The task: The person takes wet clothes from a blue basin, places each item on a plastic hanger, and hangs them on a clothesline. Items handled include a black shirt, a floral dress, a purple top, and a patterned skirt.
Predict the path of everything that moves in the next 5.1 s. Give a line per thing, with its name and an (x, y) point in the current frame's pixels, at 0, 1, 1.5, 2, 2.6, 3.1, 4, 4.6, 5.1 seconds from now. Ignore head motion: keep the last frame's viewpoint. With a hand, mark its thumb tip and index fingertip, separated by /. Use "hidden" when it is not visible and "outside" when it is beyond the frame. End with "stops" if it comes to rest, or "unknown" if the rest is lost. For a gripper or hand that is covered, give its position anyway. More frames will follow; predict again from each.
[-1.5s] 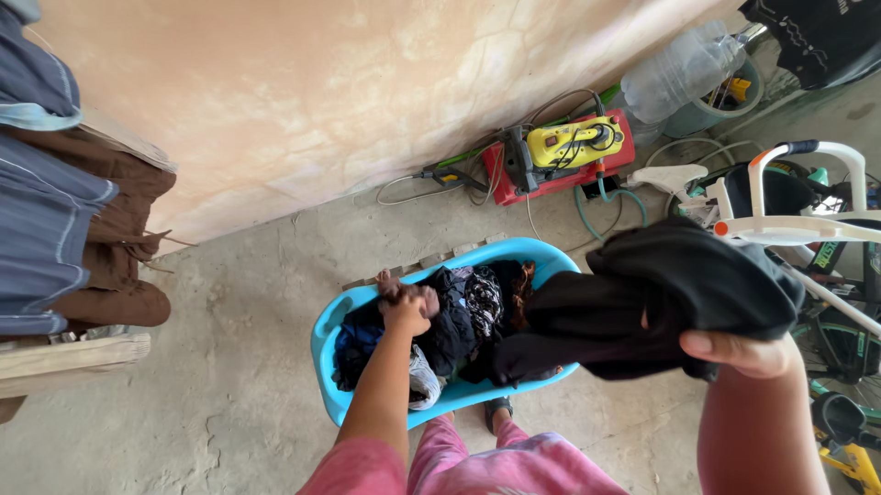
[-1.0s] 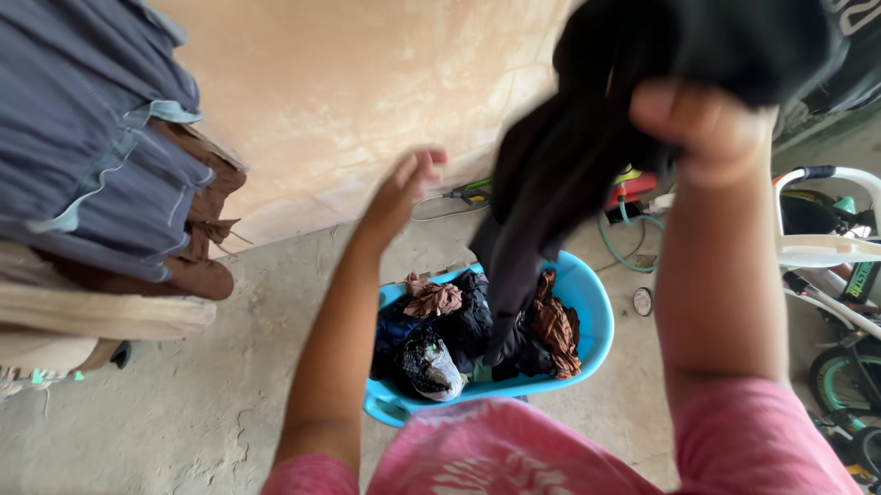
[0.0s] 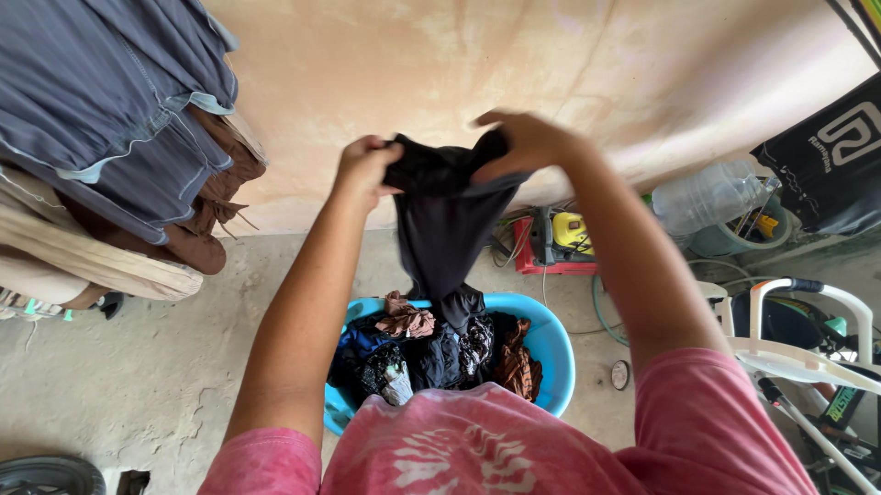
black leggings: (447, 213) (520, 196) (482, 197) (491, 212) (539, 245) (566, 255) (670, 223) (696, 215) (699, 221)
left hand: (400, 145)/(386, 146) (424, 227)/(429, 213) (325, 97)/(341, 99) (429, 187)/(409, 145) (552, 210)/(541, 166) (580, 239)/(572, 210) (707, 193)/(706, 172) (742, 178)/(735, 158) (740, 182)/(734, 162)
right hand: (488, 177)/(481, 125) (651, 27)/(659, 24) (629, 197)/(639, 120) (685, 125)/(691, 109) (590, 190)/(597, 167) (628, 211)/(650, 181) outside outside outside

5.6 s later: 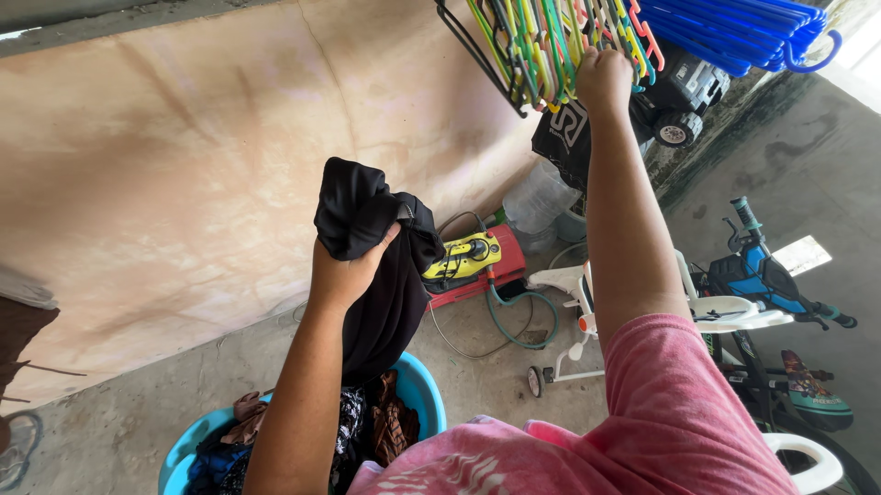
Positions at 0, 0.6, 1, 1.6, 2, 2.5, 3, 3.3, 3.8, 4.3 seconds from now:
black leggings: (385, 268) (403, 258) (421, 255) (413, 262) (411, 263) (420, 262) (420, 263) (417, 267) (416, 261) (415, 269)
left hand: (397, 225)/(385, 205) (419, 218)/(409, 200) (435, 218)/(426, 199) (429, 222)/(420, 206) (427, 224)/(419, 206) (436, 227)/(425, 211) (437, 227)/(427, 210) (434, 229)/(422, 212) (432, 223)/(425, 203) (429, 228)/(423, 211)
right hand: (591, 47)/(592, 69) (568, 51)/(564, 69) (564, 58)/(562, 65) (565, 81)/(575, 60) (561, 85)/(580, 67) (556, 84)/(572, 60) (556, 93)/(574, 48) (585, 82)/(587, 67) (621, 43)/(643, 46) (634, 48)/(638, 53)

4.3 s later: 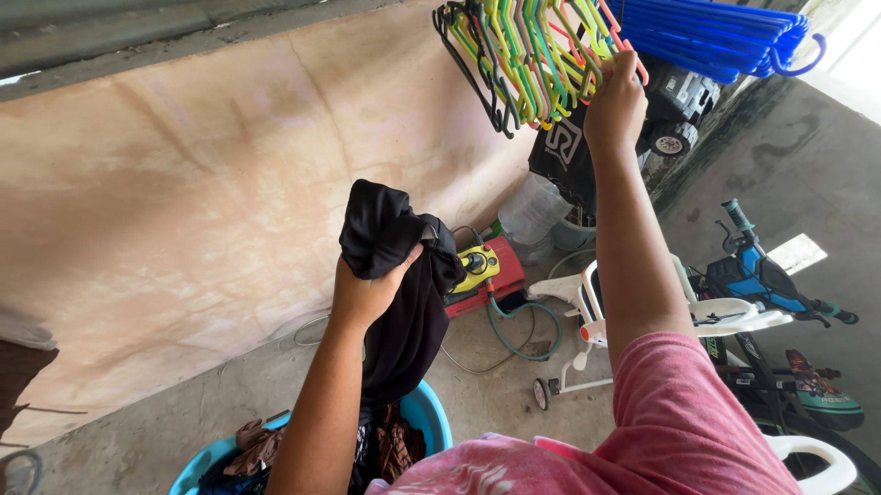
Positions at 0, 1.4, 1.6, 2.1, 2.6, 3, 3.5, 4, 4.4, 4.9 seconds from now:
black leggings: (410, 289) (312, 349) (313, 345) (300, 354) (315, 353) (278, 328) (352, 312) (302, 422) (283, 418) (284, 410)
lime green plastic hanger: hidden (274, 311) (259, 324) (278, 330) (315, 350) (321, 395) (276, 396) (289, 367) (253, 370) (242, 375)
left hand: (421, 247)/(415, 230) (283, 306)/(293, 289) (262, 315)/(288, 302) (278, 322)/(283, 322) (297, 343)/(311, 346) (308, 385)/(312, 379) (250, 383)/(249, 383) (259, 338)/(275, 341) (227, 314)/(227, 332) (214, 321)/(213, 333)
right hand: (610, 63)/(614, 67) (357, 361)/(365, 348) (342, 370)/(354, 359) (288, 328)/(304, 310) (305, 294)/(301, 300) (275, 248)/(246, 259) (385, 218)/(380, 221) (320, 374)/(306, 359) (276, 380)/(275, 371) (291, 382)/(287, 372)

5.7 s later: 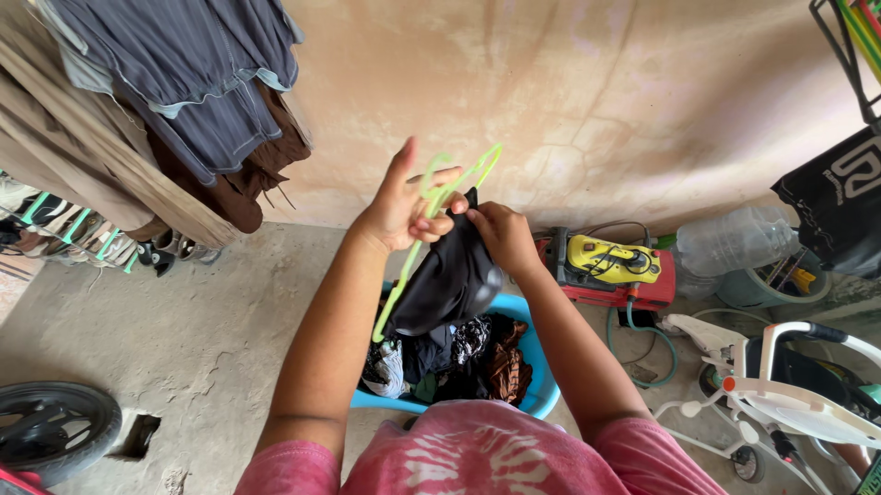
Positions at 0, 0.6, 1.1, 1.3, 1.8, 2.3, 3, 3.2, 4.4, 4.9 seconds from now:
black leggings: (447, 282) (422, 285) (407, 276) (418, 284) (440, 210) (468, 219) (373, 180) (311, 123) (313, 64) (301, 173)
lime green plastic hanger: (429, 220) (398, 224) (404, 234) (438, 216) (481, 154) (486, 113) (359, 46) (303, 4) (174, 9) (174, 9)
left hand: (413, 147)/(466, 175) (425, 189)/(421, 216) (431, 171)/(435, 191) (452, 175)/(434, 168) (502, 288)/(489, 264) (509, 305)/(495, 297) (433, 275)/(403, 243) (358, 227)/(354, 210) (333, 233)/(334, 230) (377, 281)/(372, 271)
right hand: (471, 216)/(478, 211) (466, 190)/(471, 187) (442, 213)/(440, 207) (434, 216)/(422, 221) (490, 156)/(479, 174) (485, 113)/(471, 126) (349, 24)/(365, 47) outside (233, 99)/(263, 43) (428, 306)/(440, 283)

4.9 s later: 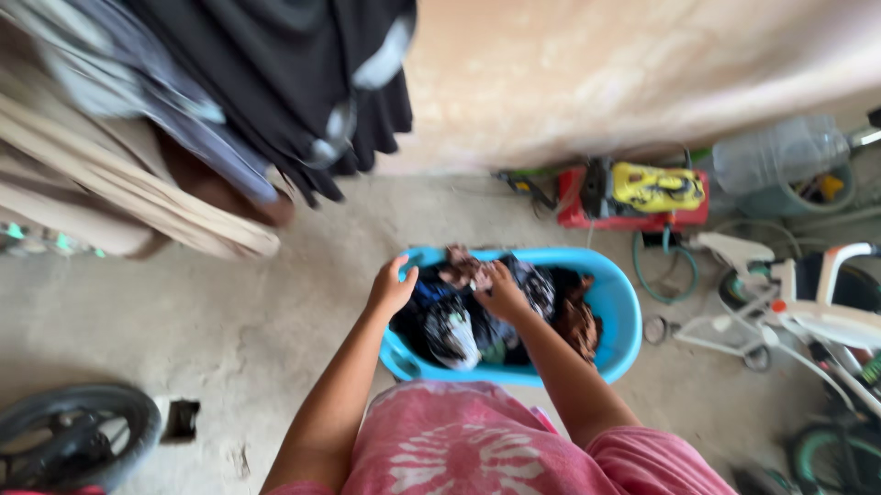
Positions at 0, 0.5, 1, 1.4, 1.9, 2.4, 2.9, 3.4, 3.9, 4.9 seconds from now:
dark navy shorts: (489, 319) (489, 319) (493, 300) (511, 320) (578, 366) (637, 372) (641, 369) (597, 328) (593, 370) (763, 348)
left hand: (416, 270)/(406, 256) (481, 323)/(476, 304) (459, 355)/(455, 342) (457, 350)/(450, 338) (515, 337)/(506, 323) (559, 292)/(550, 278) (534, 296)/(531, 263) (484, 247)/(459, 237) (462, 256)/(455, 246) (577, 222)/(556, 192)
right hand: (474, 292)/(483, 265) (521, 348)/(529, 332) (478, 328)/(492, 320) (505, 338)/(506, 344) (569, 353)/(568, 330) (601, 344)/(609, 295) (622, 295)/(648, 289) (668, 295)/(658, 300) (664, 337)/(706, 325) (824, 292)/(815, 278)

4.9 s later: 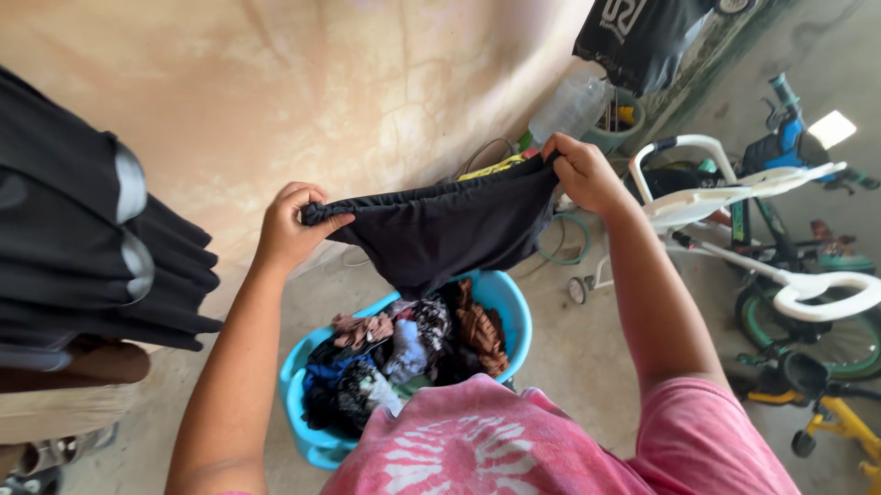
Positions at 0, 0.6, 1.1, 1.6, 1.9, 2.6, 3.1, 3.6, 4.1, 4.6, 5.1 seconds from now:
dark navy shorts: (447, 227) (470, 186) (452, 208) (536, 121) (503, 156) (435, 171) (384, 207) (370, 220) (375, 222) (389, 223) (399, 183)
peach plastic hanger: hidden hidden hidden hidden outside outside (398, 155) (344, 199) (364, 213) (370, 229) (358, 242)
left hand: (352, 216)/(321, 204) (423, 173)/(401, 181) (477, 145)/(450, 153) (511, 69)/(485, 85) (505, 85)/(479, 97) (406, 114)/(386, 128) (321, 137)/(350, 139) (362, 210)/(348, 200) (359, 200)/(358, 199) (363, 215)/(375, 216) (343, 230)/(353, 237)
right hand: (559, 162)/(548, 156) (563, 121)/(566, 96) outside outside outside (776, 26)/(764, 55) (491, 183)/(500, 182) (409, 280)/(417, 273) (382, 229)/(392, 224) (404, 183)/(386, 191) (417, 136)/(403, 129)

